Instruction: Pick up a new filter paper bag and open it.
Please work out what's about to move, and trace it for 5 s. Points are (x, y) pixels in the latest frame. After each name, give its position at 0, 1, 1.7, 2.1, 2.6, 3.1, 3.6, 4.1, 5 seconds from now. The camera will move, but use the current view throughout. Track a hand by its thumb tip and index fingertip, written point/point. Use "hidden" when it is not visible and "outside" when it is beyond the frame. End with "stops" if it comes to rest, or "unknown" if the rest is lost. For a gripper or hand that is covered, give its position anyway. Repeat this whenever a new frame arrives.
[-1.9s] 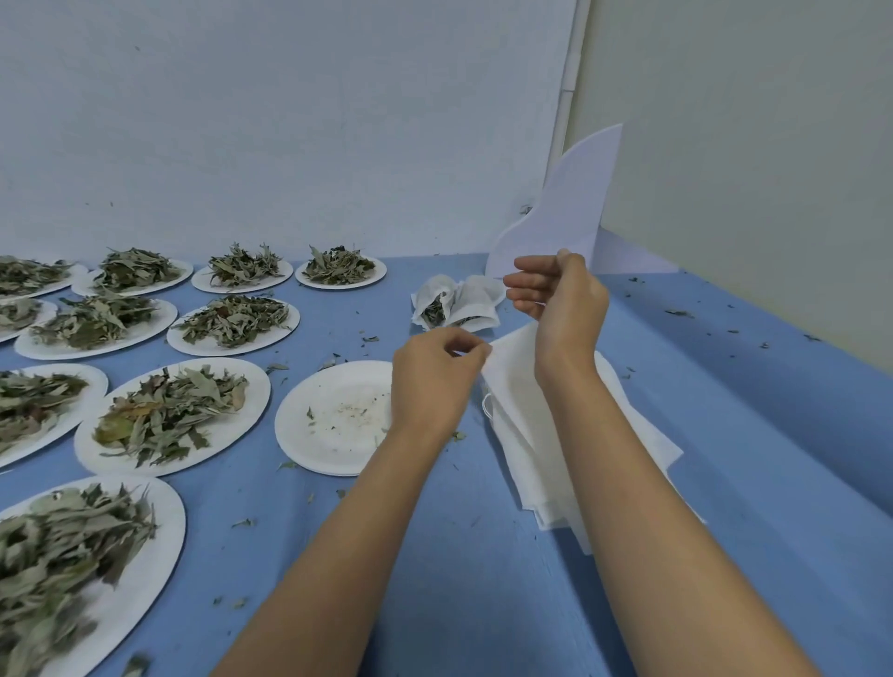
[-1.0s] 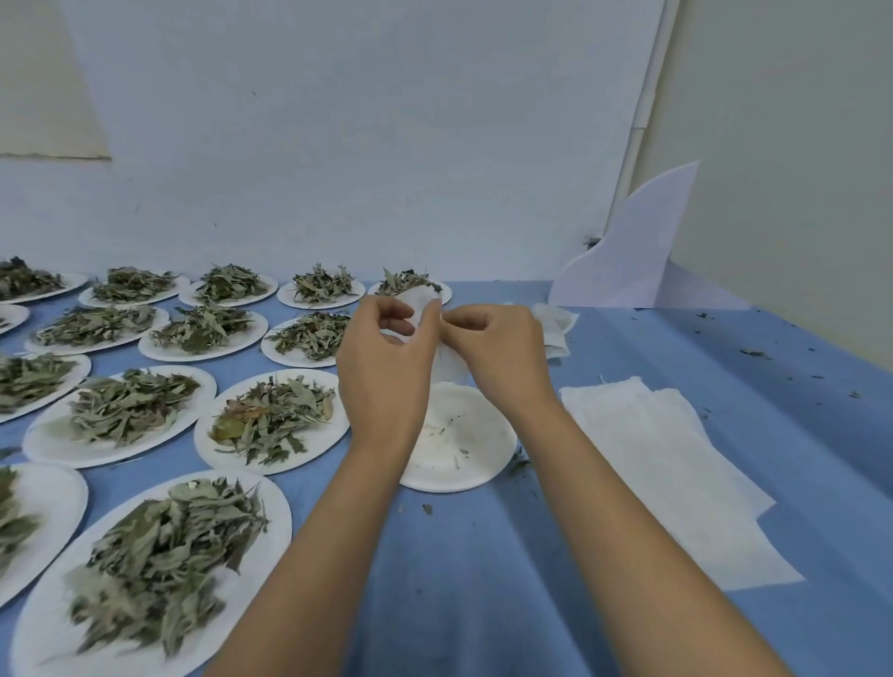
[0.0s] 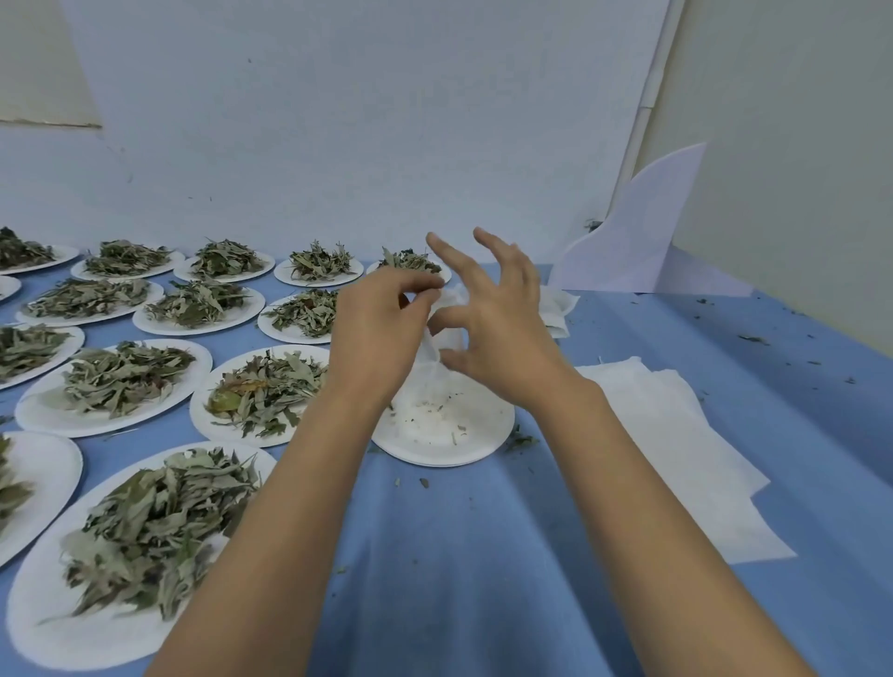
white filter paper bag: (433, 349) (434, 334) (438, 317) (432, 322) (426, 327) (439, 309) (423, 326) (422, 324) (377, 245)
left hand: (428, 282)/(442, 272) (395, 304)/(414, 294) (412, 293)/(417, 319) (402, 300)/(409, 303) (404, 306)/(399, 316) (437, 313)/(402, 276) (385, 318)/(398, 293) (405, 314)/(407, 294) (349, 223)/(355, 219)
right hand: (440, 350)/(429, 339) (426, 322)/(469, 334) (432, 310)/(449, 314) (447, 317)/(473, 299) (434, 315)/(428, 317) (434, 310)/(439, 312) (449, 329)/(452, 282) (447, 325)/(438, 322) (427, 275)/(430, 273)

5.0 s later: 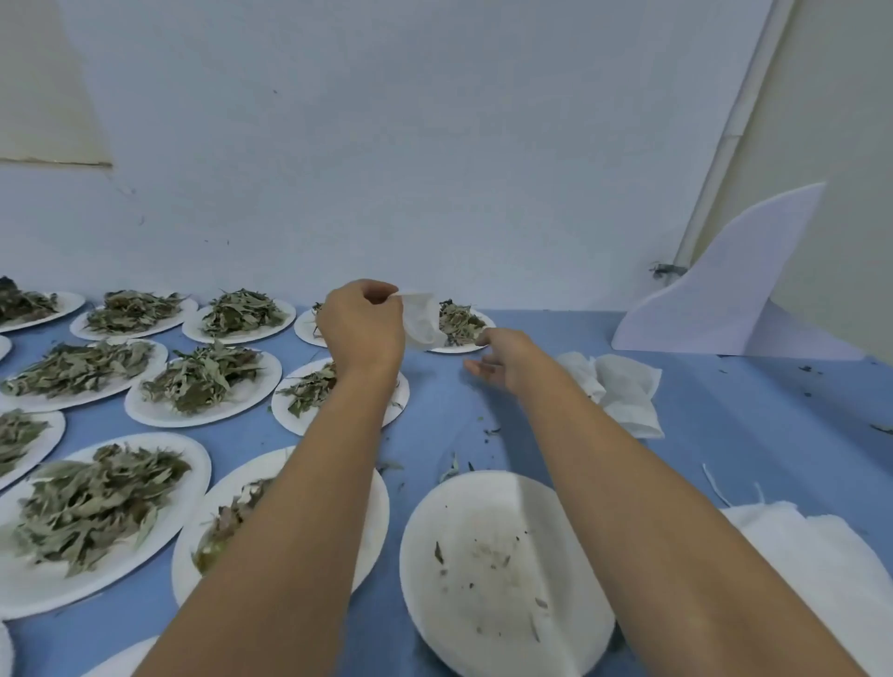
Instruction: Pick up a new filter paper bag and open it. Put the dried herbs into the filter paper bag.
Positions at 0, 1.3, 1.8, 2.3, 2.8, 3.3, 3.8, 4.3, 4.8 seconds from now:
white filter paper bag: (420, 318) (381, 299) (407, 315) (431, 356) (427, 384) (433, 419) (457, 436) (466, 452) (462, 450)
white paper plate for herbs: (458, 331) (450, 340) (493, 508) (516, 568) (532, 633) stops
bunch of dried herbs: (458, 322) (448, 332) (495, 504) (518, 573) (519, 661) (519, 661) (519, 661) (518, 573) (504, 531)
left hand: (386, 293)/(393, 286) (343, 274)/(353, 260) (353, 283)/(366, 268) (379, 324)/(390, 307) (378, 358)/(387, 338) (377, 398)/(380, 379) (412, 416)/(408, 395) (425, 429)/(425, 411) (420, 429)/(419, 414)
right hand: (476, 344)/(478, 339) (498, 374)/(494, 364) (580, 485)/(579, 486) (590, 489)/(606, 501) (498, 434)/(514, 413) (536, 435)/(538, 392) (524, 499)/(539, 476) (539, 520)/(548, 512) (557, 452)/(569, 423)

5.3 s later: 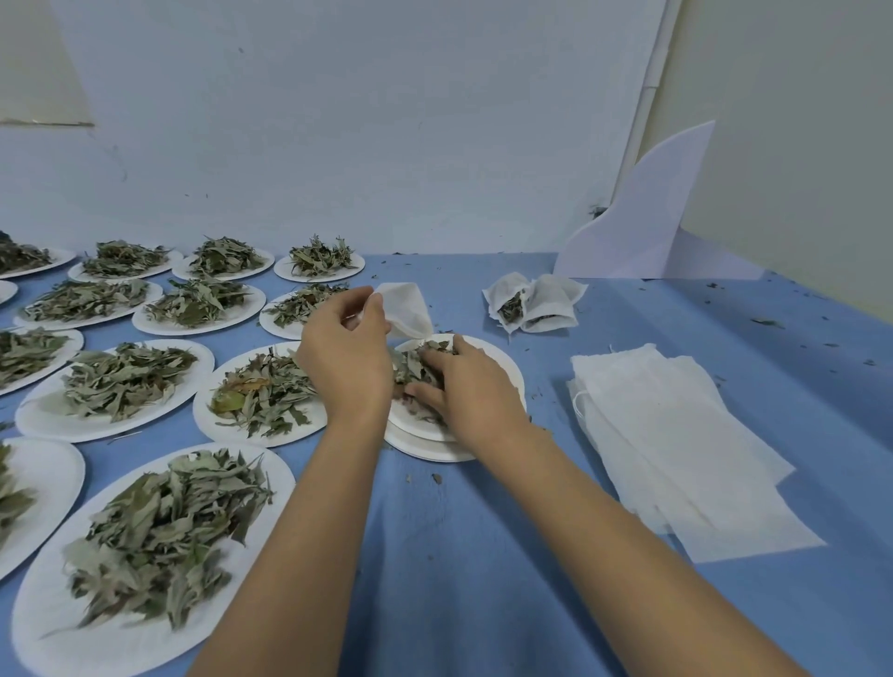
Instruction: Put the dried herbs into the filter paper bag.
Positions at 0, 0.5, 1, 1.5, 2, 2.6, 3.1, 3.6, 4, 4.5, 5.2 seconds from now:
white filter paper bag: (403, 309) (405, 309) (396, 302) (392, 312) (408, 290) (415, 286) (402, 286) (418, 292) (433, 295) (432, 294) (444, 297)
bunch of dried herbs: (420, 371) (426, 373) (461, 340) (458, 343) (464, 355) (469, 361) (457, 371) (462, 381) (462, 382) (447, 372) (462, 366)
left hand: (369, 294)/(372, 286) (371, 291)/(372, 285) (367, 302)/(353, 293) (369, 305)/(359, 301) (432, 314)/(436, 312) (481, 349)/(459, 326) (456, 349)/(436, 331) (440, 357)/(432, 341) (453, 363)/(446, 347) (417, 351)/(424, 332) (455, 334)/(456, 333)
right hand: (407, 383)/(418, 357) (461, 372)/(444, 374) (477, 329)/(472, 316) (460, 339)/(451, 322) (482, 351)/(460, 333) (483, 346)/(467, 327) (475, 337)/(469, 303) (487, 335)/(483, 304) (470, 335)/(451, 324) (461, 342)/(448, 339) (486, 326)/(476, 328)

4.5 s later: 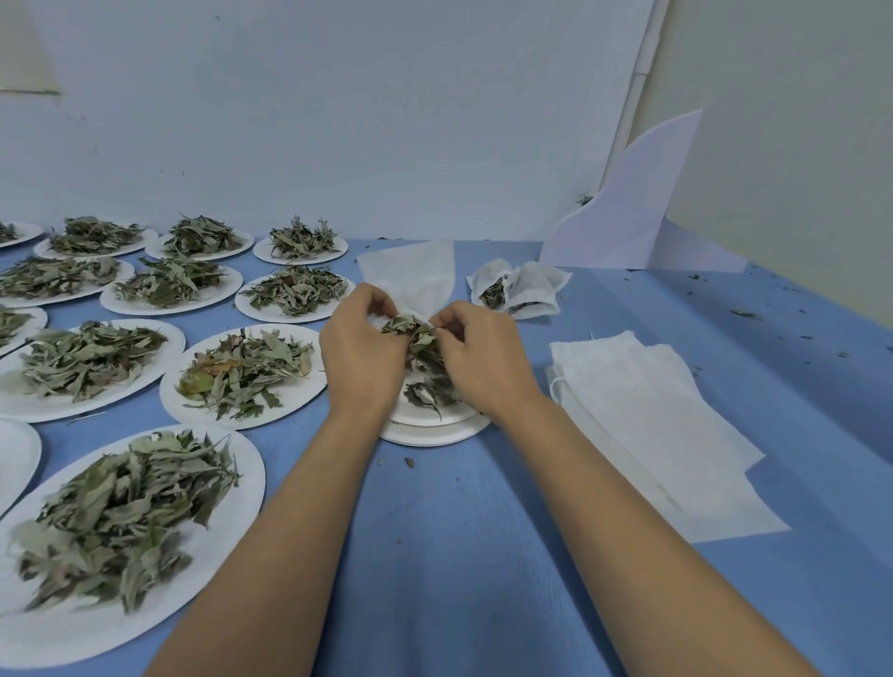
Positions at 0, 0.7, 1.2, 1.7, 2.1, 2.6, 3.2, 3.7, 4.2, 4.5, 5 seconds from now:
white filter paper bag: (410, 276) (422, 280) (418, 278) (408, 288) (424, 288) (431, 300) (406, 274) (392, 287) (427, 280) (420, 285) (398, 295)
bunch of dried herbs: (423, 356) (440, 351) (438, 357) (410, 365) (431, 360) (434, 376) (435, 377) (424, 391) stops
left hand: (394, 334)/(399, 315) (432, 318)/(433, 316) (434, 332)/(416, 309) (381, 326)/(377, 301) (416, 306)/(408, 292) (454, 310)/(425, 302) (432, 319)/(409, 297) (382, 316)/(381, 295) (419, 309)/(428, 287) (435, 306)/(416, 288) (390, 311)/(385, 305)
right hand: (439, 326)/(426, 323) (466, 311)/(455, 313) (451, 316)/(438, 314) (418, 326)/(414, 330) (447, 303)/(434, 301) (464, 312)/(450, 305) (449, 307)/(428, 293) (423, 304)/(420, 307) (459, 289)/(451, 286) (449, 290)/(442, 290) (431, 303)/(430, 314)

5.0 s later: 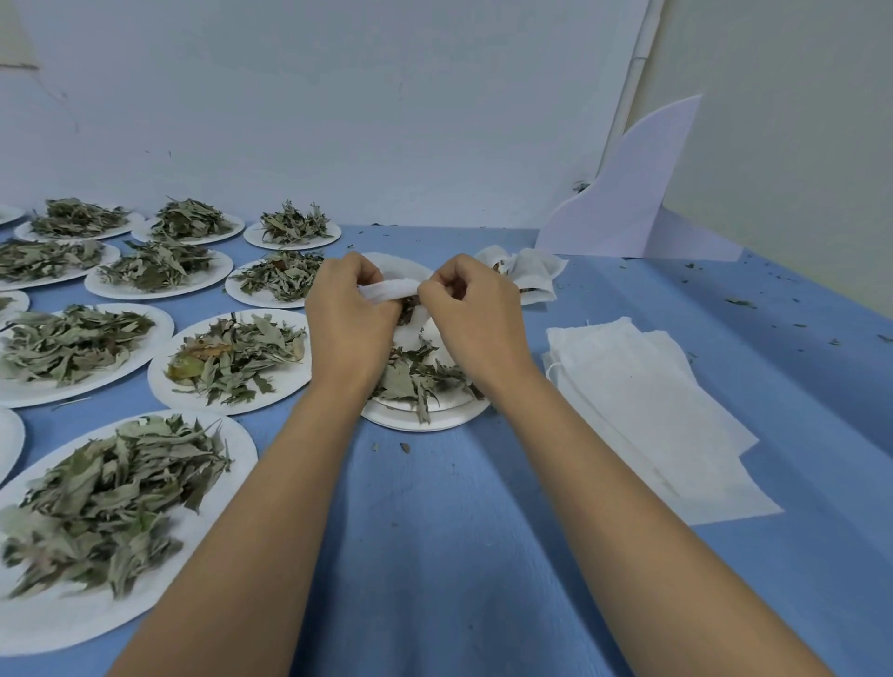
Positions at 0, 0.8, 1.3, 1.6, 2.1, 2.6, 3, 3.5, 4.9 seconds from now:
white filter paper bag: (393, 278) (403, 274) (406, 278) (406, 281) (400, 279) (363, 256) (354, 259) (355, 265) (362, 273)
white paper plate for herbs: (423, 362) (423, 362) (423, 362) (423, 362) (441, 349) (426, 351) (426, 351) (428, 350) (423, 360)
white paper plate with crumbs: (423, 422) (423, 422) (423, 422) (423, 422) (434, 405) (423, 405) stops
bunch of dried herbs: (417, 375) (417, 375) (417, 375) (417, 375) (417, 375) (417, 375) (387, 349) (415, 332) (422, 356)
left hand: (385, 295)/(380, 288) (404, 268)/(379, 263) (405, 270)/(382, 265) (402, 271)/(382, 266) (393, 270)/(374, 265) (358, 247)/(334, 247) (344, 251)/(323, 250) (346, 256)/(324, 253) (353, 263)/(334, 258)
right hand: (427, 287)/(426, 297) (449, 384)/(494, 357) (492, 419)/(491, 398) (502, 411)/(505, 400) (509, 391)/(511, 384) (421, 334)/(435, 314) (354, 386)/(362, 314) (403, 340)/(405, 318) (427, 376)/(411, 285)

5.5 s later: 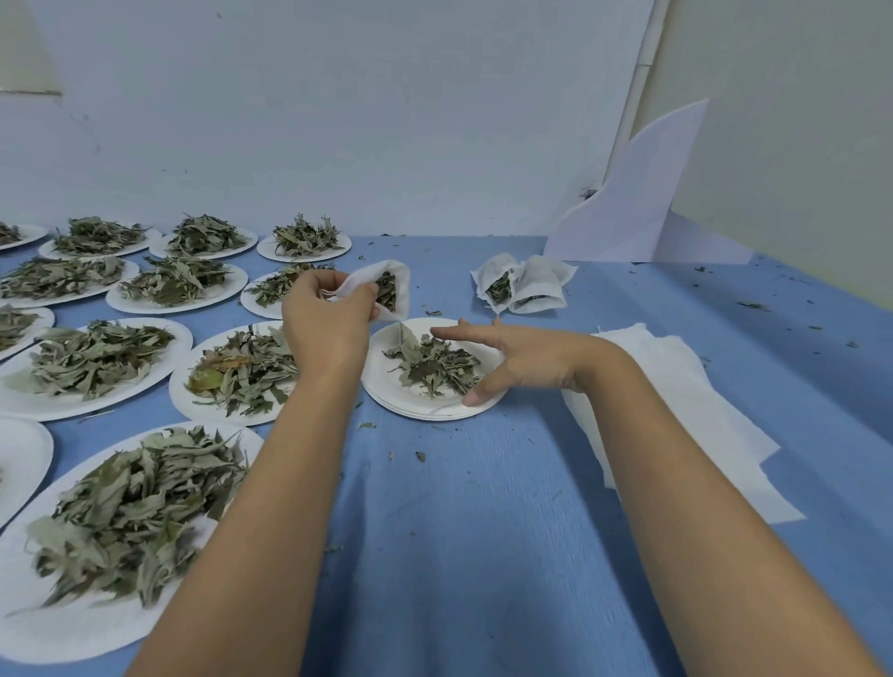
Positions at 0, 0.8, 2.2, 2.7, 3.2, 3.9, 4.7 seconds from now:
white filter paper bag: (381, 288) (379, 290) (381, 297) (385, 298) (384, 296) (386, 299) (398, 279)
bunch of dried herbs: (434, 363) (413, 360) (414, 365) (418, 364) (433, 368) (422, 369) (455, 322)
left hand: (371, 280)/(353, 276) (370, 283)/(354, 280) (370, 290)/(352, 285) (373, 291)/(356, 287) (375, 292)/(357, 285) (376, 294)/(361, 288) (406, 293)/(401, 297)
right hand: (464, 406)/(426, 333) (398, 378)/(387, 339) (407, 357)/(399, 346) (425, 353)/(403, 346) (438, 336)/(420, 296) (437, 365)/(418, 359) (462, 317)/(445, 298)

